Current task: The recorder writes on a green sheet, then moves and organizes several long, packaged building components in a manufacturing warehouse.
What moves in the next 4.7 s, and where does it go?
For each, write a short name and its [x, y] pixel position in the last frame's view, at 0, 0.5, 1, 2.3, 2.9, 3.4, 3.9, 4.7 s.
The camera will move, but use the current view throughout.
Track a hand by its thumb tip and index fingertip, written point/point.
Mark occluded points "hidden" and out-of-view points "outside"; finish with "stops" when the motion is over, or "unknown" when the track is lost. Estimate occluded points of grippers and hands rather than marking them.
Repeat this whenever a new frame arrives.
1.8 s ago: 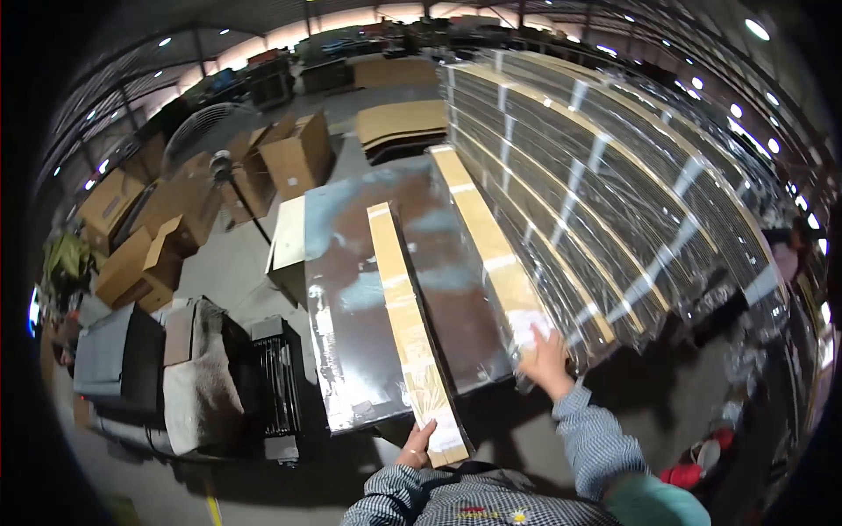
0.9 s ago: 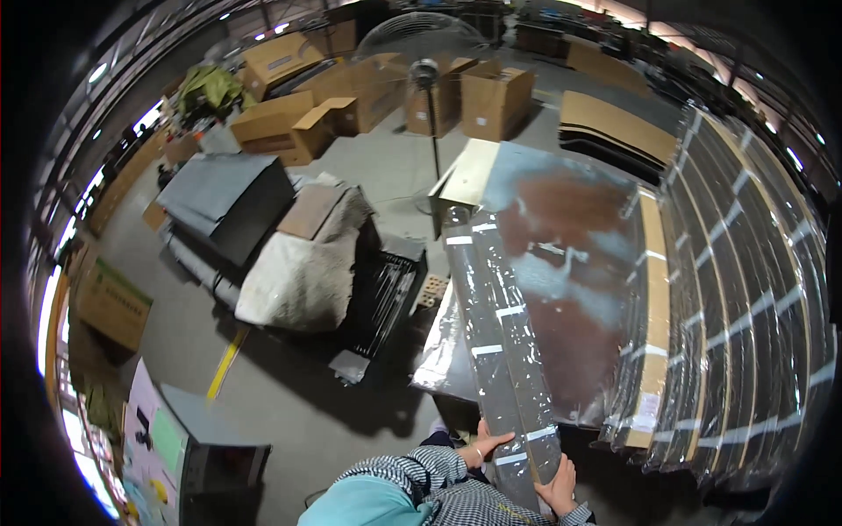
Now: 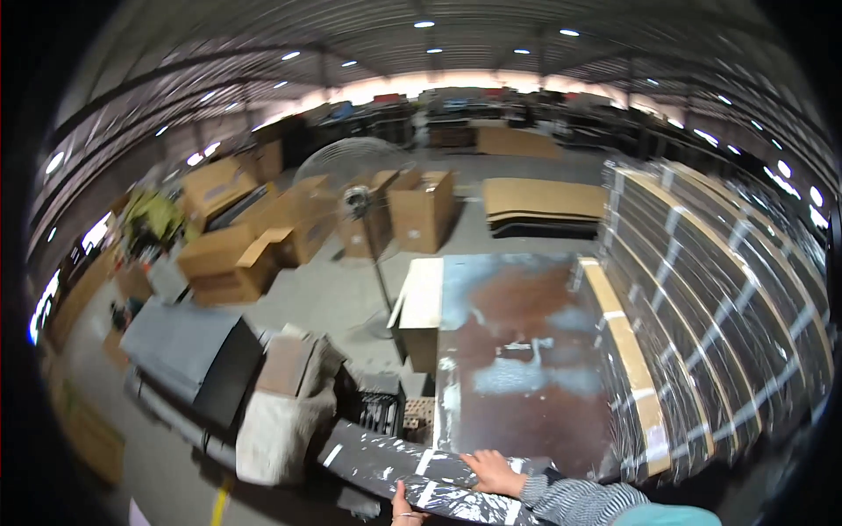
long plastic-wrapped slat bundle: [414, 489] [437, 491] [498, 491] hidden hidden hidden hidden hidden
long plastic-wrapped slat bundle: [432, 464] [463, 473] [522, 484] hidden hidden hidden hidden hidden
long plastic-wrapped slat bundle: hidden [801, 290] [790, 331] [566, 435] [552, 438] [436, 494] [401, 491] [425, 442]
long plastic-wrapped slat bundle: hidden hidden hidden [600, 407] [573, 424] [454, 465] [408, 468] [419, 414]
left hand: [400, 479]/[416, 477] [475, 449]/[482, 446] [709, 414]/[716, 401] [547, 505]/[556, 504] [588, 521]/[583, 512] [502, 512]/[477, 516] [427, 484]/[417, 490] [422, 446]/[425, 443]
right hand: [472, 484]/[464, 455] [705, 421]/[733, 401] unknown

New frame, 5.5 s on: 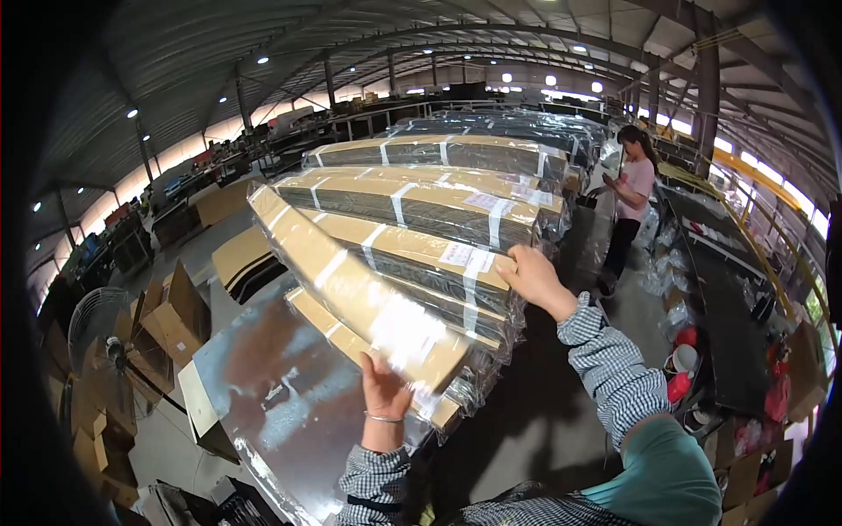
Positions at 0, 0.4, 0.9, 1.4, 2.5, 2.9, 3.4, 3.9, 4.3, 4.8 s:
long plastic-wrapped slat bundle: [349, 292] [302, 390] [272, 460] [313, 476] outside outside [231, 523] [231, 523] hidden hidden
long plastic-wrapped slat bundle: [401, 250] [306, 326] [285, 435] [332, 446] outside outside [215, 502] [215, 502] hidden hidden
long plastic-wrapped slat bundle: hidden [358, 348] [306, 407] [260, 413] [260, 413] [260, 413] [302, 392] [327, 432] [325, 437] [331, 452]
long plastic-wrapped slat bundle: hidden [375, 286] [375, 286] [375, 286] [375, 286] [375, 286] [375, 286] [363, 283] [343, 364] [350, 426]
left hand: [364, 355]/[394, 336] [328, 433]/[345, 412] outside/[351, 516] [412, 505]/[415, 502] outside outside outside [417, 498]/[404, 495] [421, 480]/[414, 474] [403, 466]/[407, 468]
right hand: [496, 266]/[510, 264] [407, 412]/[418, 364] [371, 507]/[370, 470] [473, 485]/[456, 452] outside/[293, 511] outside/[258, 520] [411, 444]/[404, 410] [466, 354]/[467, 321] [450, 453]/[434, 426] [444, 465]/[442, 439]

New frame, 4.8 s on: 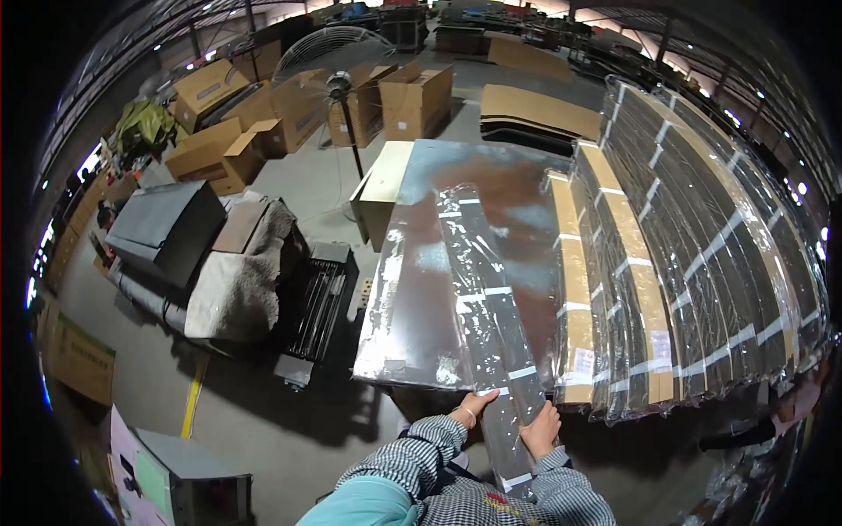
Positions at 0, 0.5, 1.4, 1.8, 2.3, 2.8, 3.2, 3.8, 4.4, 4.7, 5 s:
long plastic-wrapped slat bundle: [476, 329] [361, 360] [303, 353] [297, 344] [334, 293] [311, 300] hidden hidden hidden hidden hidden
long plastic-wrapped slat bundle: [507, 322] [393, 341] [313, 327] [307, 316] [336, 265] [323, 275] hidden hidden hidden hidden hidden
long plastic-wrapped slat bundle: [637, 256] [637, 256] [637, 256] [637, 256] [637, 256] [605, 282] [490, 306] [480, 321] [363, 350] [348, 369] [338, 356]
long plastic-wrapped slat bundle: hidden hidden hidden hidden hidden hidden [613, 275] [513, 316] [390, 329] [361, 338] [345, 329]
left hand: [498, 392]/[494, 393] [455, 436]/[451, 436] [355, 357]/[348, 366] [344, 350]/[343, 358] [346, 314]/[356, 321] [519, 381]/[523, 380] [461, 409]/[457, 399] [500, 406]/[485, 400] [432, 408]/[413, 409] [359, 366]/[352, 373] [342, 354]/[340, 360]
right hand: [522, 426]/[548, 409] [497, 453]/[504, 420] [394, 363]/[382, 324] [389, 357]/[383, 319] [417, 309]/[426, 276] [593, 405]/[629, 378] [594, 393]/[627, 365] [515, 413]/[541, 394] [491, 448]/[498, 412] [430, 391]/[422, 351] [407, 373]/[396, 335]

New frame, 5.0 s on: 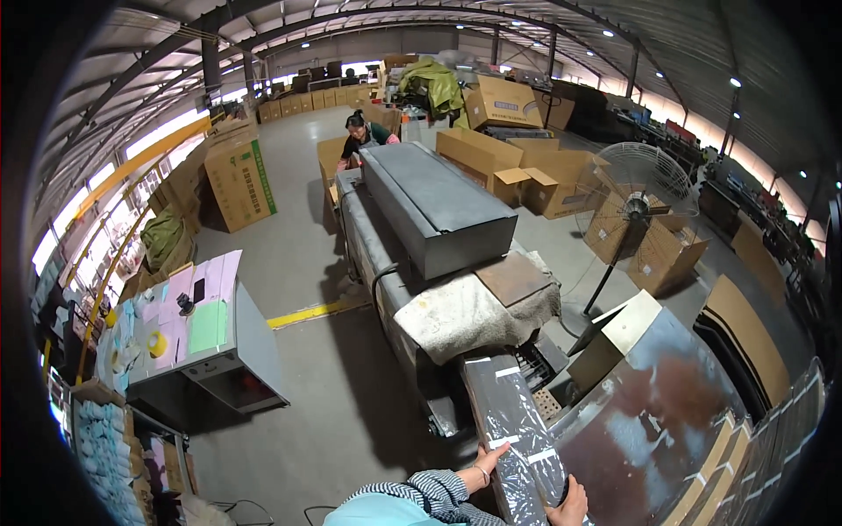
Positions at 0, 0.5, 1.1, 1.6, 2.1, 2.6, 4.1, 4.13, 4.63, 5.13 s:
long plastic-wrapped slat bundle: [501, 441] [532, 418] [507, 380] hidden hidden hidden hidden hidden hidden hidden
long plastic-wrapped slat bundle: [531, 431] [558, 404] [530, 370] hidden hidden hidden hidden hidden hidden hidden
long plastic-wrapped slat bundle: [704, 476] [704, 476] [674, 509] [666, 525] [636, 521] [573, 470] [553, 418] [553, 418] hidden hidden
long plastic-wrapped slat bundle: [725, 476] [725, 476] outside outside outside [595, 473] [567, 397] [567, 397] hidden hidden
left hand: [508, 444]/[493, 440] [504, 406]/[509, 414] outside outside outside outside [581, 515]/[580, 521] [592, 519]/[591, 525] unknown
right hand: [552, 506]/[574, 476] [582, 464]/[601, 453] outside outside outside outside unknown

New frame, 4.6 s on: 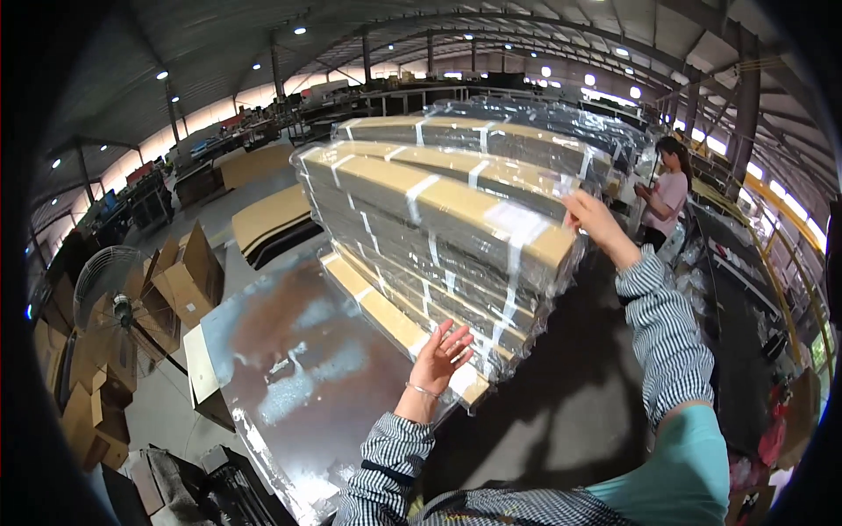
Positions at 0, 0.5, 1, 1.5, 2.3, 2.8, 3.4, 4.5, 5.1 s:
long plastic-wrapped slat bundle: [428, 204] [340, 330] [339, 415] [325, 457] outside [238, 506] [234, 495] hidden hidden
long plastic-wrapped slat bundle: hidden [370, 270] [360, 395] [342, 428] [252, 510] [217, 477] [227, 473] hidden hidden
long plastic-wrapped slat bundle: hidden [422, 226] [422, 226] [422, 226] [422, 226] [422, 226] [429, 224] [352, 413] [332, 470]
long plastic-wrapped slat bundle: hidden hidden hidden hidden hidden hidden [417, 256] [356, 392] [315, 447]
left hand: [432, 330]/[448, 323] [352, 377]/[371, 362] [417, 480]/[430, 479] [418, 478]/[404, 485] [285, 519]/outside [252, 523]/[263, 524] [396, 411]/[405, 409] [416, 453]/[417, 454] [399, 493]/[388, 492]
right hand: [555, 215]/[566, 218] [442, 364]/[448, 324] [470, 460]/[466, 426] [453, 474]/[439, 448] [307, 501]/[277, 483] [230, 482]/[211, 470] [525, 291]/[530, 248] [439, 443]/[437, 416] [443, 489]/[429, 466]

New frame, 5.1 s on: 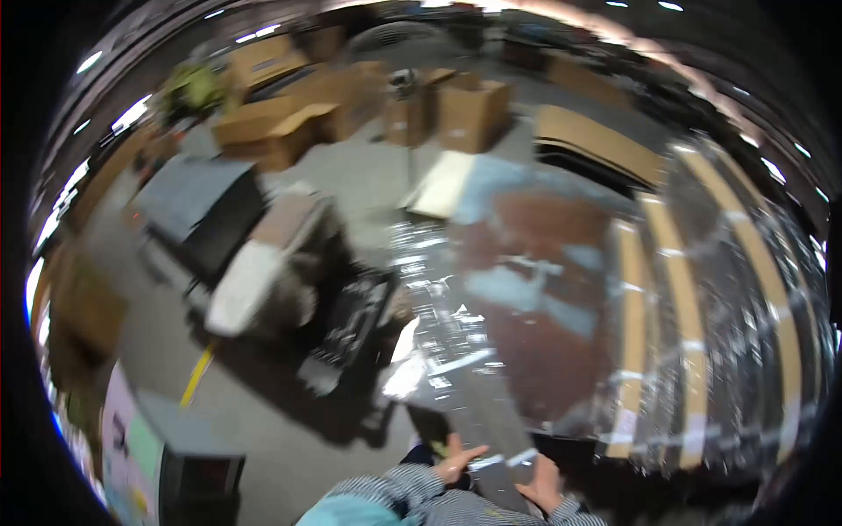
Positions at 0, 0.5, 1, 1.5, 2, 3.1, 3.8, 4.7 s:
long plastic-wrapped slat bundle: [445, 368] [365, 389] [343, 404] [313, 400] [308, 368] hidden hidden hidden
long plastic-wrapped slat bundle: [476, 355] [391, 369] [368, 389] [332, 379] [338, 369] hidden hidden hidden
long plastic-wrapped slat bundle: hidden hidden [419, 284] [419, 284] [394, 264] [523, 308] [499, 295] [507, 303]
long plastic-wrapped slat bundle: hidden hidden [406, 353] [406, 353] [406, 353] [383, 215] [374, 267] [441, 300]
left hand: [482, 449]/[469, 435] [355, 392]/[355, 384] [345, 420]/[339, 412] [288, 370]/[298, 372] [284, 365]/[301, 364] [346, 291]/[335, 272] [348, 310]/[360, 305] [391, 352]/[394, 343]
right hand: [512, 483]/[528, 459] [444, 465]/[456, 432] [437, 478]/[448, 452] [376, 443]/[384, 411] [360, 342]/[384, 310] [462, 420]/[507, 391] [448, 412]/[486, 388] [459, 407]/[475, 387]

